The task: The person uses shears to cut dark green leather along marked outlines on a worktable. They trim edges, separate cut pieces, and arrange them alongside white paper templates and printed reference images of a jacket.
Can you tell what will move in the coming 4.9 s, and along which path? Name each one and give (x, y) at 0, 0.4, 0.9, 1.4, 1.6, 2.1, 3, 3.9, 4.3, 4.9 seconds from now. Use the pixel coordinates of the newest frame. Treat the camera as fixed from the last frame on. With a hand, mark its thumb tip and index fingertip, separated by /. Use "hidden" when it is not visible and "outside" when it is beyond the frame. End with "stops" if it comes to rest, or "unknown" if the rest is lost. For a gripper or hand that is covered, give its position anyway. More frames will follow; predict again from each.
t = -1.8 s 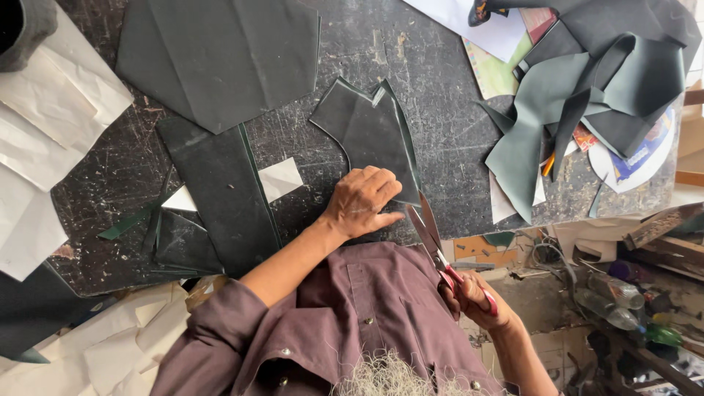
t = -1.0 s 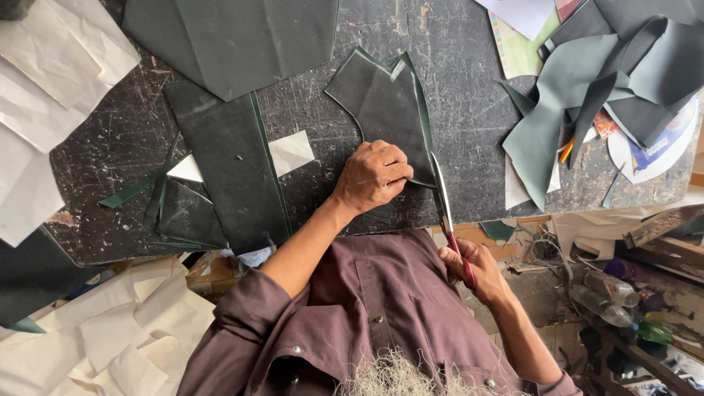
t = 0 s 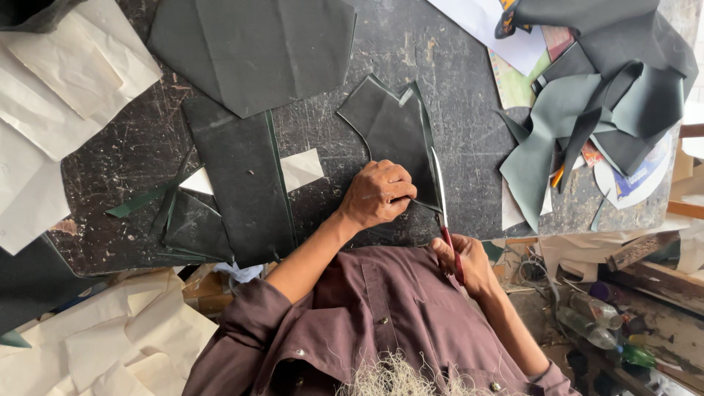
red-handled shears: (443, 220) (444, 200) (442, 181) (437, 165) (436, 158) (471, 200) (466, 215) (484, 186) (483, 176) (439, 194)
small curved dark leather panel: (394, 132) (390, 122) (392, 127) (392, 127) (391, 127) (372, 149) (375, 136) (372, 136) (373, 135) (363, 130)
left hand: (409, 197)/(410, 194) (410, 195)/(410, 191) (410, 196)/(411, 192) (409, 196)/(411, 192) (408, 197)/(410, 194) (320, 197)/(330, 192) (382, 191)/(376, 149) (388, 161)/(386, 168) (387, 159)/(386, 167) (391, 152)/(387, 149)
right hand: (432, 237)/(437, 253) (429, 220)/(439, 239) (426, 197)/(437, 221) (421, 179)/(433, 203) (421, 173)/(436, 196) (464, 216)/(466, 234) (464, 240)/(467, 250) (486, 212)/(506, 214) (489, 207)/(510, 201) (456, 215)/(457, 237)

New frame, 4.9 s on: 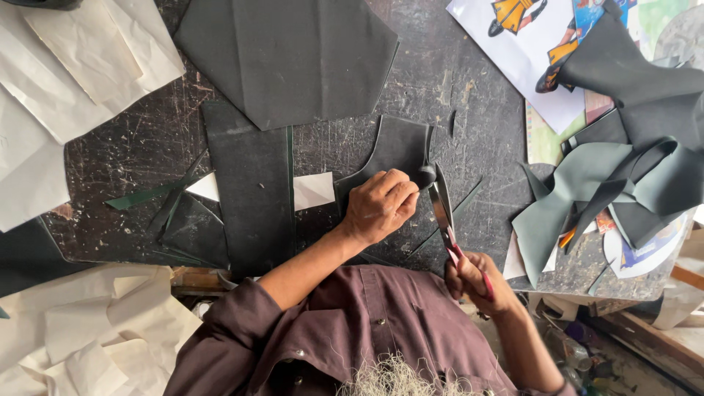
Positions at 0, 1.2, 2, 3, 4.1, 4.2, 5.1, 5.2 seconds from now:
red-handled shears: (450, 236) (445, 235) (441, 232) (436, 213) (423, 211) (422, 208) (547, 176) (547, 176)
small curved dark leather panel: (391, 163) (392, 171) (395, 154) (395, 153) (394, 154) (393, 153) (395, 144) (397, 143)
left hand: (414, 191)/(412, 189) (391, 177)/(376, 131) (427, 201)/(411, 164) (410, 178)/(415, 168) (408, 179)/(413, 171) (408, 179)/(415, 171) (412, 175)/(416, 164) (415, 186)/(418, 170)
right hand: (465, 263)/(459, 282) (456, 256)/(452, 278) (452, 255)/(446, 276) (431, 227)/(431, 248) (413, 222)/(413, 246) (413, 218)/(412, 242) (448, 179)/(432, 174) (425, 163)/(418, 170)

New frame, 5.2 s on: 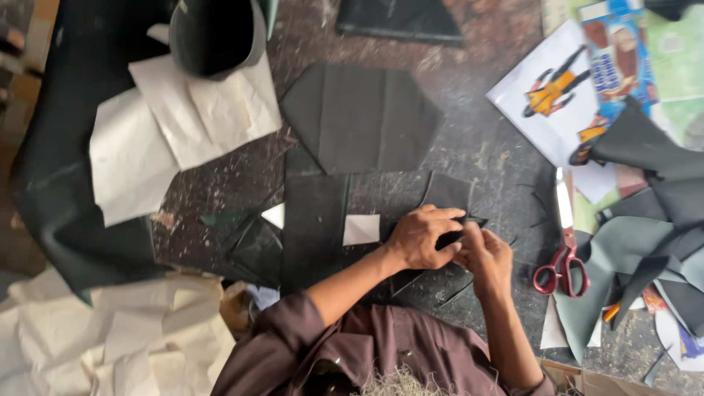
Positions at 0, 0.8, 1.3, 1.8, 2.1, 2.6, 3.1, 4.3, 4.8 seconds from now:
small curved dark leather panel: (440, 207) (462, 198) (462, 199) (465, 196) (460, 193) (457, 181) (473, 162) (493, 186) (454, 161)
printed sheet with green jacket photos: hidden outside outside outside outside outside outside outside (563, 224)
left hand: (454, 241)/(457, 228) (369, 166)/(377, 159) (373, 164)/(378, 160) (376, 158)/(381, 156) (371, 160)/(375, 158) (369, 175)/(371, 167) (375, 110)/(375, 102) (535, 44)/outside (487, 283)/(509, 254)
right hand: (465, 227)/(459, 235) (484, 190)/(495, 202) (494, 196)/(496, 199) (495, 192)/(498, 193) (496, 191)/(502, 186) (492, 169)/(497, 164) (459, 127)/(467, 120) (500, 190)/(517, 177) (562, 254)/(576, 249)

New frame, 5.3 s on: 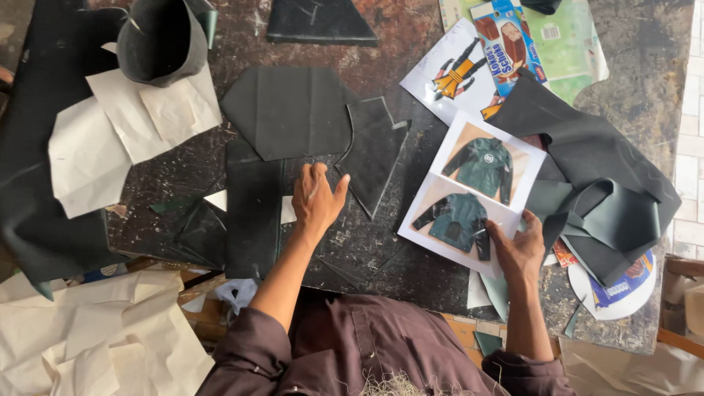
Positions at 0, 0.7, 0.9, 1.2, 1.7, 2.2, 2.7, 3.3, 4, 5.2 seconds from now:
small curved dark leather panel: (373, 148) (369, 153) (380, 159) (381, 162) (394, 185) (393, 198) (379, 194) (348, 90) (344, 78) (333, 72)
printed sheet with green jacket photos: (471, 194) (466, 197) (479, 206) (481, 178) stops
left hand: (349, 178)/(325, 169) (354, 180)/(339, 172) (359, 182)/(351, 178) (368, 191)/(360, 183) (374, 205)/(353, 167) (370, 206)/(363, 188) (349, 184)/(346, 177) (313, 79)/(305, 73) (319, 65)/(312, 56) (261, 91)/(248, 85)
right hand: (490, 224)/(525, 212) (492, 229)/(530, 216) (502, 242)/(537, 232) (451, 242)/(483, 213) (424, 217)/(415, 195) (435, 231)/(442, 214) (421, 228)/(428, 212) (389, 123)/(398, 115) (389, 103)/(399, 102) (406, 142)/(411, 133)

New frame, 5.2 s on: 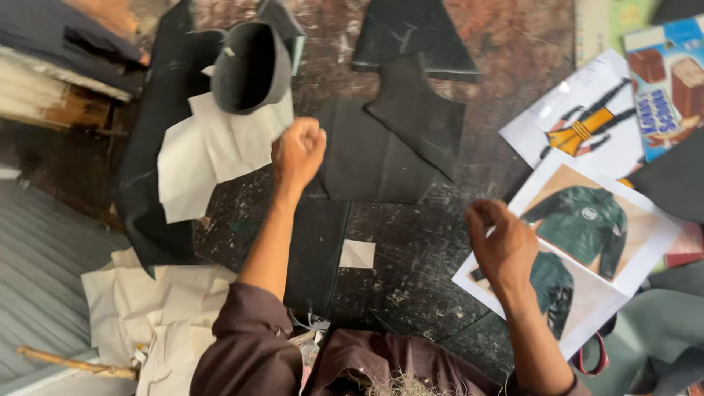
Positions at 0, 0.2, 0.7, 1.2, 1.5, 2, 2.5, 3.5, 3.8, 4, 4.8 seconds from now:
large octagonal dark leather panel: (368, 154) (368, 154) (343, 162) (258, 154) (322, 183) (363, 204) (364, 202) (353, 190) (356, 189) (363, 188) (370, 179)
left hand: (324, 138)/(313, 130) (316, 154)/(290, 147) (307, 151)/(283, 126) (254, 138)/(263, 115) (284, 159)/(293, 122) (329, 164)/(328, 153) (325, 154)/(320, 132) (319, 157)/(323, 147) (317, 160)/(318, 149) (319, 167)/(316, 155) (317, 162)/(315, 158)
right hand: (462, 211)/(470, 200) (420, 207)/(416, 189) (416, 160)/(421, 143) (402, 165)/(417, 141) (372, 225)/(397, 179) (408, 233)/(426, 234) (414, 236)/(424, 235) (405, 207)/(424, 206) (413, 223)/(430, 226) (421, 215)/(437, 215) (429, 209)/(440, 203)

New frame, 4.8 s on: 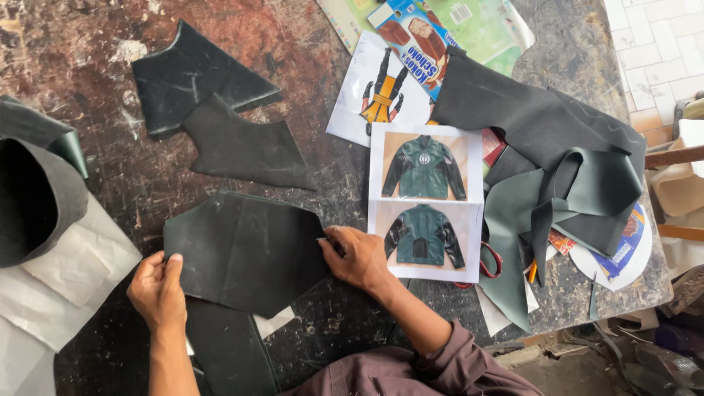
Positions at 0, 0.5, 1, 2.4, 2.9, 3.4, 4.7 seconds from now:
left hand: (178, 256)/(172, 252) (176, 258)/(172, 252) (160, 269)/(160, 253) (149, 277)/(150, 271) (157, 276)/(152, 273) (155, 278)/(150, 279) (180, 272)/(175, 254)

